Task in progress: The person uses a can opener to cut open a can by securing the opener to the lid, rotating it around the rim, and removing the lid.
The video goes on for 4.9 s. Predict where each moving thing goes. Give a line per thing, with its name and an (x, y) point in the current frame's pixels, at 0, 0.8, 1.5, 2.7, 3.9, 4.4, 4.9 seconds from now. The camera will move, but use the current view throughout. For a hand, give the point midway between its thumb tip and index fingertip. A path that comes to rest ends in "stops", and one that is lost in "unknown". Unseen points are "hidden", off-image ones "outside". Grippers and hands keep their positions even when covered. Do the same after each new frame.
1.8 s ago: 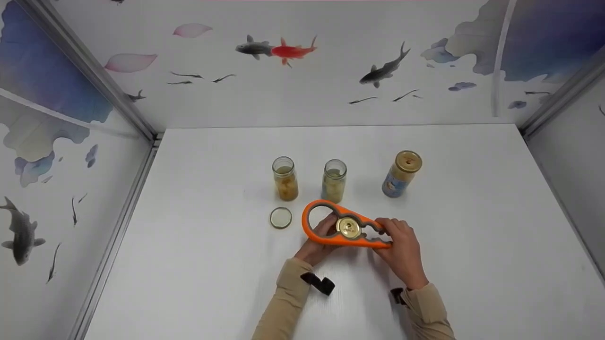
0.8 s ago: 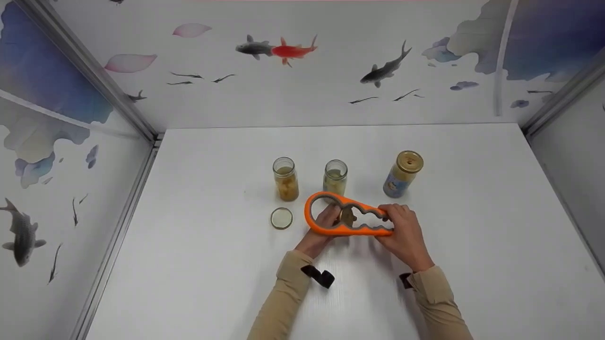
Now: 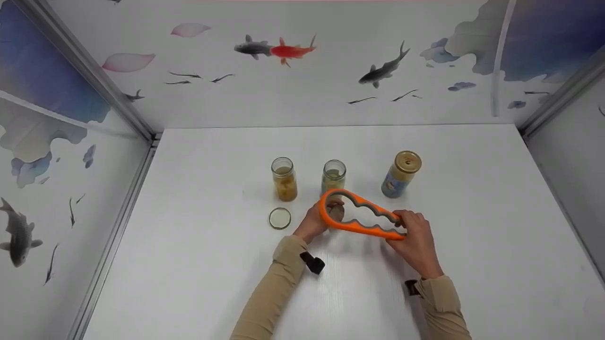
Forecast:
orange jar opener: (362, 215) (370, 218) (379, 220) (418, 210) (446, 204) (452, 206) (441, 206)
gold metal jar lid: (407, 161) (407, 161) (407, 161) (407, 161) (406, 164) (401, 170) (393, 184)
glass jar with blue label: (399, 178) (399, 178) (399, 178) (399, 178) (399, 177) (395, 182) (387, 194)
left hand: (348, 208) (345, 222) (347, 218) (378, 199) (403, 181) (401, 186) (396, 199)
right hand: (391, 226) (398, 230) (408, 234) (445, 230) (469, 228) (472, 231) (463, 230)

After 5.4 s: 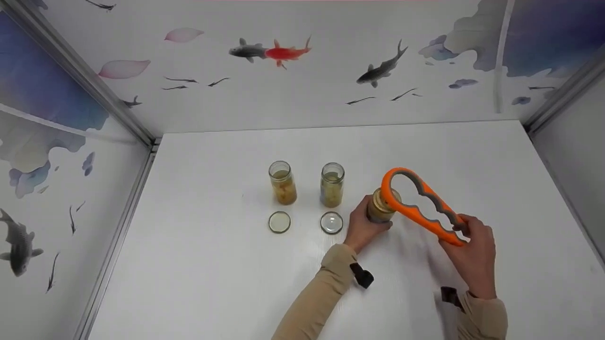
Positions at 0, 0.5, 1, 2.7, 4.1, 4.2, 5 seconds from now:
orange jar opener: (423, 207) (397, 206) (381, 208) (384, 233) (417, 200) (417, 200) (424, 193)
gold metal jar lid: (386, 199) (380, 205) (383, 208) (381, 233) (415, 200) (416, 200) (423, 193)
glass jar with blue label: (380, 209) (376, 215) (377, 220) (375, 240) (378, 207) (379, 206) (380, 182)
left hand: (391, 212) (385, 219) (388, 223) (385, 223) (387, 214) (387, 213) (391, 188)
right hand: (452, 229) (432, 220) (420, 219) (428, 221) (459, 228) (460, 228) (464, 226)

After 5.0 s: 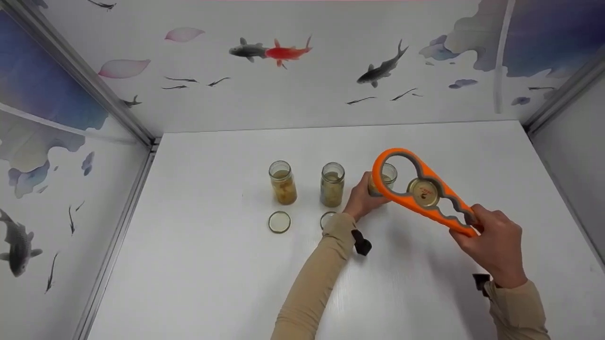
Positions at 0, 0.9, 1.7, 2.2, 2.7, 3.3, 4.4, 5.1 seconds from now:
orange jar opener: (424, 193) (419, 200) (399, 215) (394, 221) (395, 223) (400, 230) (411, 236) (412, 236)
gold metal jar lid: (423, 193) (417, 200) (398, 216) (394, 221) (394, 223) (392, 227) (387, 225) hidden
left hand: (391, 188) (378, 182) unknown
right hand: (465, 226) (458, 233) (438, 243) (429, 248) (427, 247) (434, 250) (445, 257) (445, 257)

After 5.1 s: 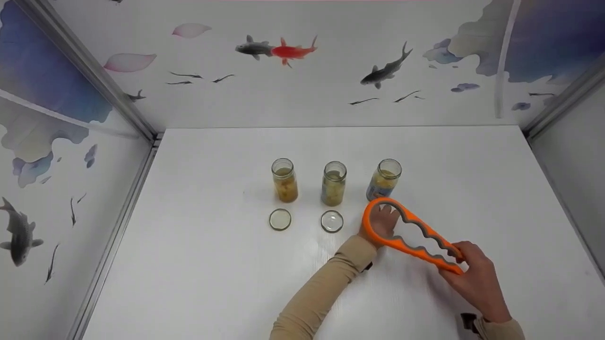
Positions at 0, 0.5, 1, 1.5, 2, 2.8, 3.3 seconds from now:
orange jar opener: (411, 236) (410, 238) (410, 241) (401, 253) (376, 260) (336, 257) (335, 257)
left hand: (398, 220) (383, 214) (376, 219) (343, 214) (329, 213) (320, 220) (319, 224)
right hand: (444, 257) (442, 260) (442, 264) (436, 275) (411, 272) (370, 261) (369, 260)

